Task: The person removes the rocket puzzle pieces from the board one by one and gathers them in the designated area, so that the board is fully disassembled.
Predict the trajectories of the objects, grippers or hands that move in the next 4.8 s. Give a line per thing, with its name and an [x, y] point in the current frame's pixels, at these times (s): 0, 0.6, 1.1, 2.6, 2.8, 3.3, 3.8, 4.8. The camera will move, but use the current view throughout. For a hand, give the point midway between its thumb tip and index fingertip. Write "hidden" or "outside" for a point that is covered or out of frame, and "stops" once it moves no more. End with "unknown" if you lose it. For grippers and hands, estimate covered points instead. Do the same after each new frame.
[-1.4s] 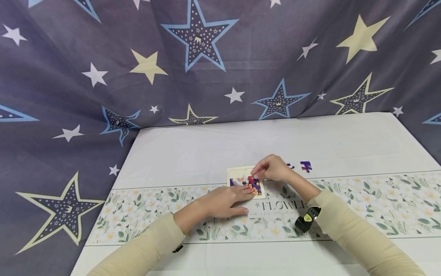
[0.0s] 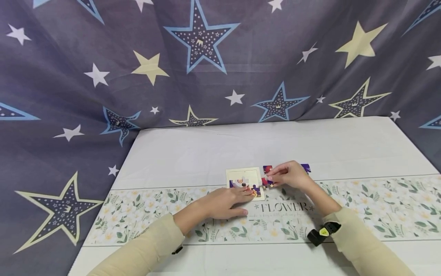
red and purple puzzle piece: [268, 182] [293, 181] [307, 183] stops
right hand: [264, 177] [289, 176] [303, 178] [281, 174] [273, 174] [257, 174] [244, 176] [241, 181]

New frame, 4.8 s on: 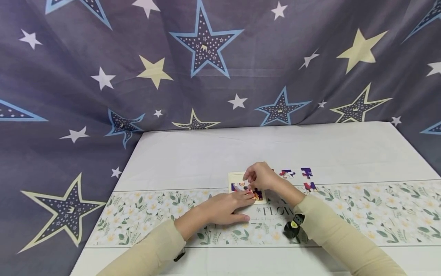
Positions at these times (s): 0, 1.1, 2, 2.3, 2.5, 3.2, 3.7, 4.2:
white and brown puzzle piece: [246, 185] [246, 186] [243, 185] [244, 184] [248, 185] [265, 186] [284, 187] [291, 187]
right hand: [243, 184] [243, 183] [242, 181] [242, 180] [246, 179] [262, 179] [280, 182] [286, 182]

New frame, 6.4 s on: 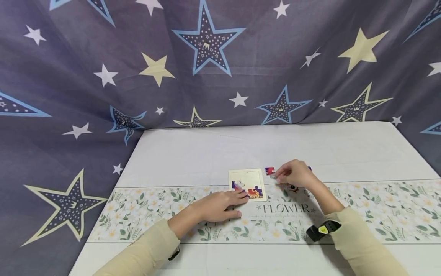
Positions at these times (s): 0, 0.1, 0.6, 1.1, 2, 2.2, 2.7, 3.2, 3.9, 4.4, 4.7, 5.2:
purple and white puzzle piece: [237, 184] [237, 184] [237, 184] [237, 184] [237, 184] [237, 184] [237, 183] [237, 184] [236, 183] [237, 182] [240, 181] [249, 182]
right hand: [272, 177] [266, 178] [244, 183] [238, 183] [237, 181] [236, 181] [235, 181] [235, 181] [235, 181] [236, 180] [238, 178] [247, 178]

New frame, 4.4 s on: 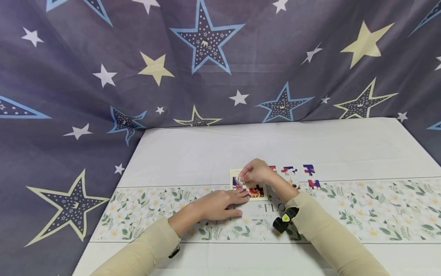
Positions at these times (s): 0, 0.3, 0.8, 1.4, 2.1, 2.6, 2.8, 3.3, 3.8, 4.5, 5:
purple and white puzzle piece: [238, 181] [241, 180] [249, 181] [264, 184] [274, 185] stops
right hand: [236, 179] [239, 177] [248, 177] [261, 180] [271, 181] [272, 180] [272, 180] [272, 180] [262, 180] [252, 185] [252, 185]

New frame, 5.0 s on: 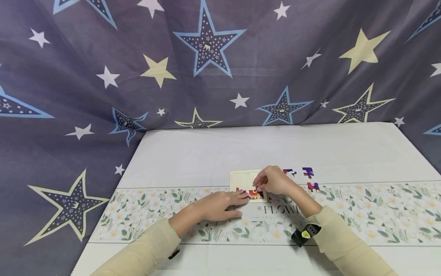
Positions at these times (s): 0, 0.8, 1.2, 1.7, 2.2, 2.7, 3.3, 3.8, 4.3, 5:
orange and purple puzzle piece: [258, 195] [257, 195] [257, 195] [257, 195] [258, 191] [277, 192] [303, 199] [319, 201] stops
right hand: [252, 187] [253, 186] [253, 188] [254, 190] [253, 184] [271, 185] [296, 193] [312, 195] stops

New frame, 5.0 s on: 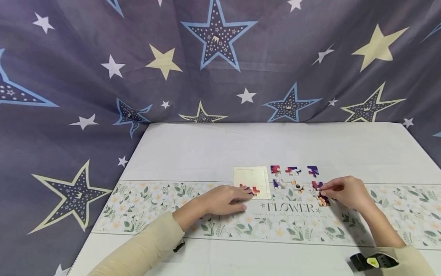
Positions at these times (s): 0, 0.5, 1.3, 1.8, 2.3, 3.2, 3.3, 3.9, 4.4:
left hand: [246, 201] [245, 203] [245, 203] [245, 202] [240, 204] [236, 204] stops
right hand: [315, 192] [290, 187] [249, 192] stops

